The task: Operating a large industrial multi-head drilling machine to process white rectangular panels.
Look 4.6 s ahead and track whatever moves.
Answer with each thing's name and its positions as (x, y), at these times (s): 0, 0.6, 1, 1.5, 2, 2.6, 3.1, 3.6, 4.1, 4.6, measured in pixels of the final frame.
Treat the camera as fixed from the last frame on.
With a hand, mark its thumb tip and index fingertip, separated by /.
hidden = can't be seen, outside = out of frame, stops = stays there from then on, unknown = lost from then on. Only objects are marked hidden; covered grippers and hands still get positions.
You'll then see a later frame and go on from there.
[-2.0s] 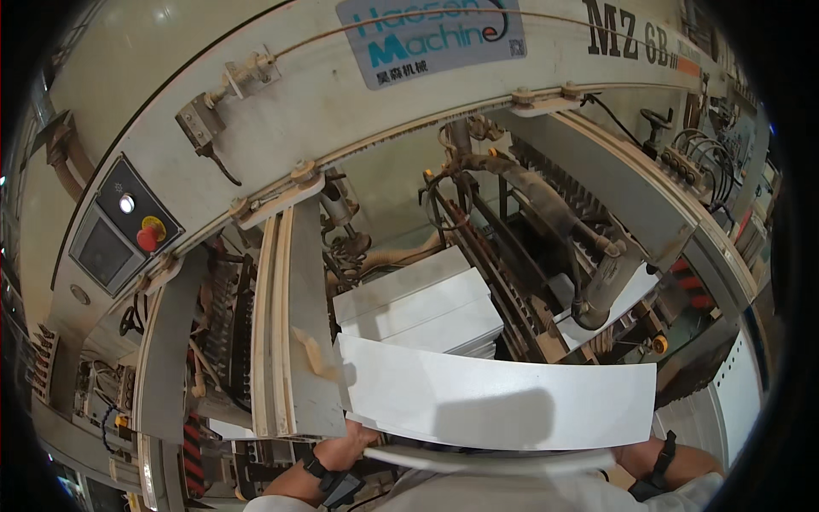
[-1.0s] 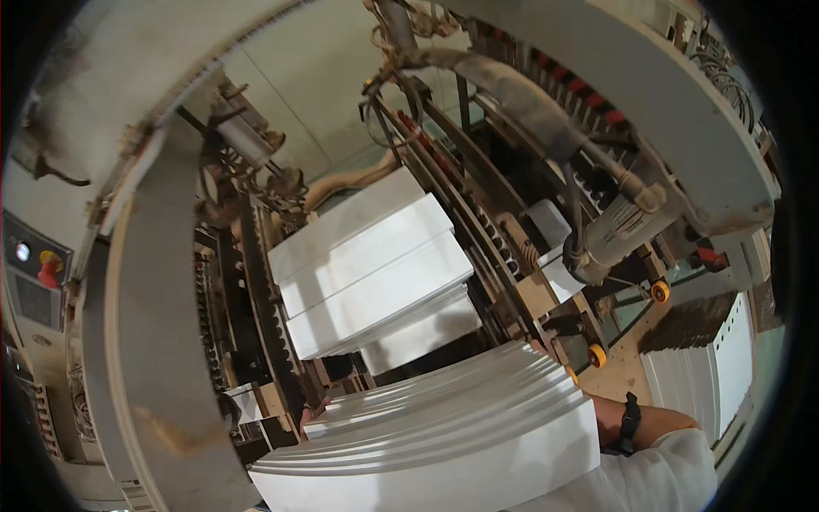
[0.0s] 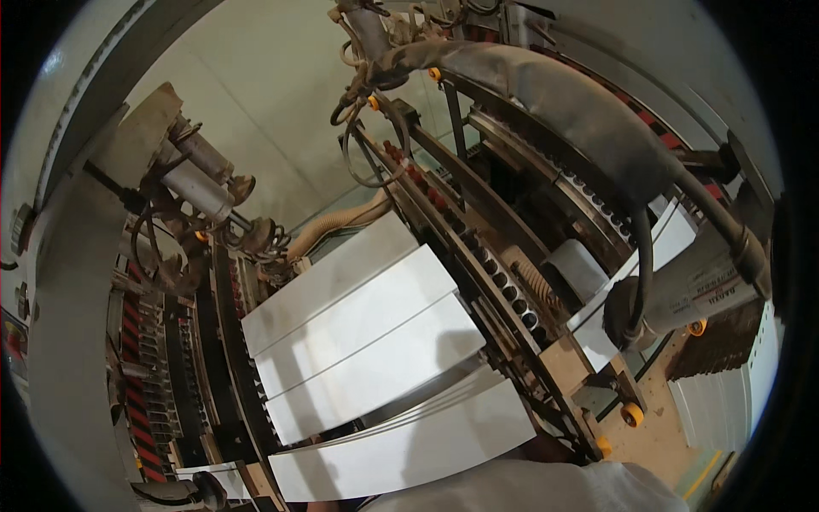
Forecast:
stack of white panels: (409, 442) (417, 419) (413, 421) (407, 416) (406, 430) stops
white rectangular panel: hidden hidden hidden hidden (439, 434) outside outside (660, 348) (625, 263) (630, 247)
left hand: (324, 460)/(340, 457) (324, 446)/(340, 445) (328, 441)/(345, 441) (342, 453)/(359, 453) (364, 466)/(380, 455) (368, 462)/(388, 449) outside (603, 404)/(639, 366) (609, 308)/(601, 269) (632, 279)/(627, 235)
right hand: (517, 391)/(501, 393) (527, 363)/(498, 364) (517, 380)/(475, 376) (500, 382)/(482, 383) (488, 400)/(473, 394) (560, 469)/(524, 463) outside/(583, 480) (677, 340)/(656, 335) (639, 280)/(625, 300) (647, 261)/(619, 264)

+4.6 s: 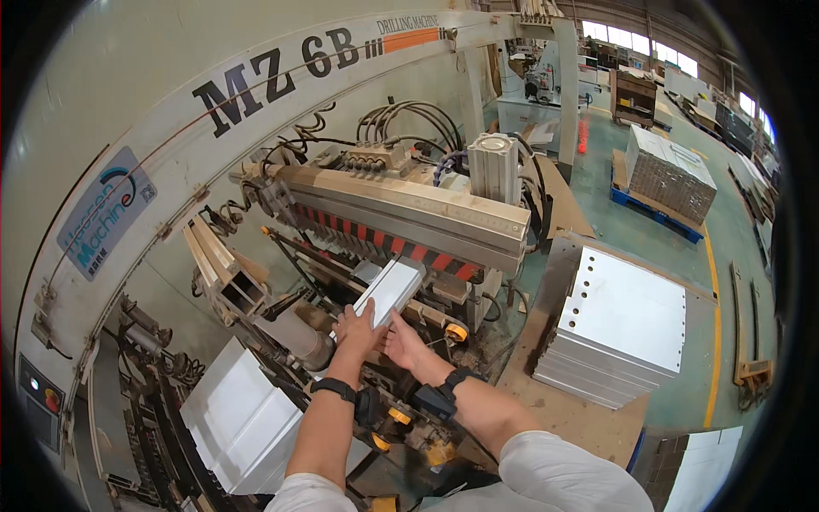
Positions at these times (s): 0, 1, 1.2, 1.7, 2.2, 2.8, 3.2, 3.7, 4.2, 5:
white rectangular panel: (363, 301) (363, 301) (384, 333) (396, 349) (517, 411) (567, 415) (562, 418) (565, 403) (548, 401) hidden
white rectangular panel: (375, 308) (374, 307) (383, 310) (366, 304) (370, 309) (374, 306) (368, 324) stops
left hand: (382, 328)/(369, 302) (381, 334)/(354, 292) (393, 340)/(364, 301) (379, 332)/(348, 298) (381, 328)/(359, 297) (382, 314)/(377, 303) (411, 362)/(407, 350) (313, 396)/(313, 391) (304, 448)/(301, 439) (254, 486)/(235, 479)
right hand: (394, 311)/(378, 322) (403, 336)/(390, 344) (400, 333)/(384, 340) (403, 359)/(399, 357) (521, 426)/(520, 413) (565, 423)/(559, 413) (557, 432)/(552, 415) (544, 414)/(544, 401) (387, 354)/(386, 325) (373, 467)/(362, 462)

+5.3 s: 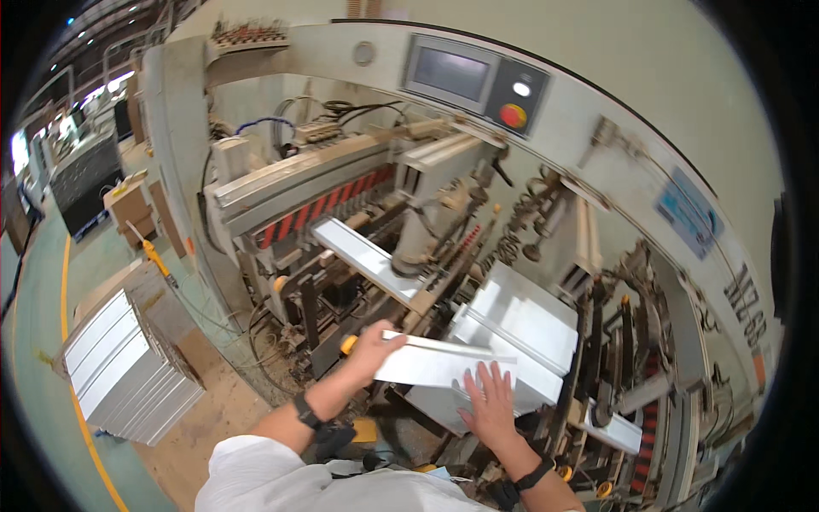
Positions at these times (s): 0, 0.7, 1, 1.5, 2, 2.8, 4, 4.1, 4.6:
white rectangular panel: (367, 259) (367, 259) (367, 259) (284, 375) (186, 445) hidden hidden hidden hidden
white rectangular panel: (445, 364) (365, 254) (361, 261) (371, 252) (377, 249) (368, 258) stops
white rectangular panel: hidden hidden hidden hidden hidden hidden (408, 398) (404, 397) (381, 395)
left hand: (404, 338)/(397, 340) (279, 347)/(290, 350) (330, 315)/(340, 316) (281, 378)/(293, 379) (196, 454)/(198, 452) (121, 390)/(127, 393) (401, 416)/(408, 399) (400, 411)/(404, 397) (358, 402)/(369, 396)
right hand: (467, 410)/(466, 378) (364, 265)/(371, 240) (353, 273)/(359, 245) (371, 270)/(374, 240) (379, 263)/(376, 234) (328, 355)/(328, 343) (447, 415)/(448, 399) (443, 416)/(443, 399) (391, 430)/(387, 391)

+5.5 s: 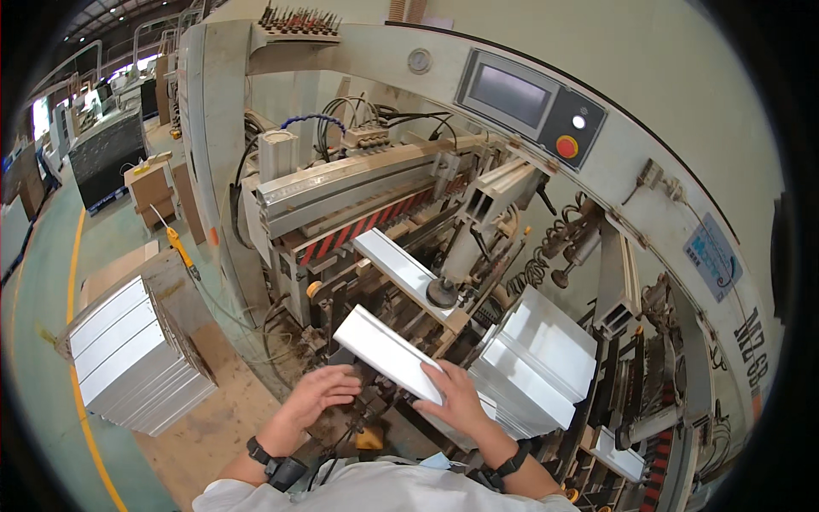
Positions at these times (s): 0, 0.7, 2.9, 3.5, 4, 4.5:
white rectangular panel: (407, 275) (407, 275) (197, 421) hidden hidden hidden
white rectangular panel: (409, 362) (406, 271) stops
white rectangular panel: hidden hidden hidden (522, 391) (599, 476) (615, 451)
left hand: (339, 374)/(351, 372) (287, 366)/(299, 368) (212, 428)/(221, 432) (461, 441)/(471, 425) (575, 484)/(609, 470) (609, 464)/(625, 438)
right hand: (418, 406)/(426, 367) (405, 290)/(415, 264) (392, 374)/(398, 357) (542, 435)/(550, 426) outside outside

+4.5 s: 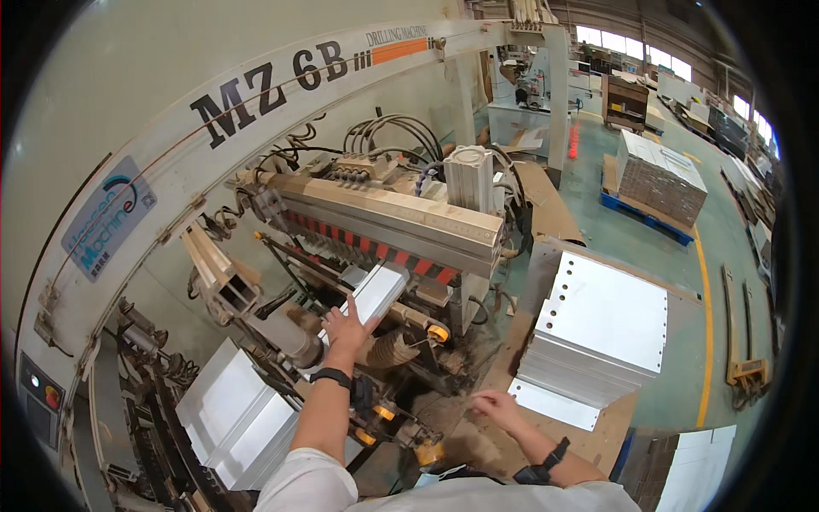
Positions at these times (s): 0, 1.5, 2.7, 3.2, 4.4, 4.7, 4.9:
white rectangular panel: (354, 297) (556, 409) hidden hidden hidden hidden hidden
white rectangular panel: hidden hidden (247, 458) outside outside (177, 503) (180, 504)
left hand: (376, 321)/(348, 296) (373, 319)/(362, 313) (249, 493)/(244, 489) outside outside outside outside
right hand: (477, 397)/(472, 396) (553, 423)/(549, 407) (336, 493)/(308, 485) outside outside/(176, 507) (194, 505)/(166, 496) (193, 500)/(167, 495)

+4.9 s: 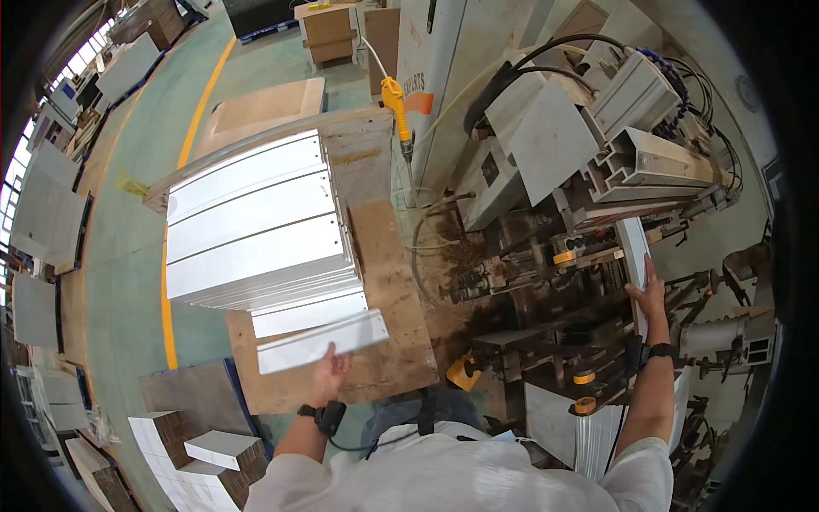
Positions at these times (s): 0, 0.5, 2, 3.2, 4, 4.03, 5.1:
white rectangular panel: (322, 342) (304, 315) hidden hidden hidden hidden hidden
left hand: (335, 344)/(339, 348) (325, 329)/(323, 324) outside outside outside outside (598, 413)/(615, 411)
right hand: (631, 292)/(649, 258) (577, 386)/(592, 370) outside outside outside outside outside/(545, 505)

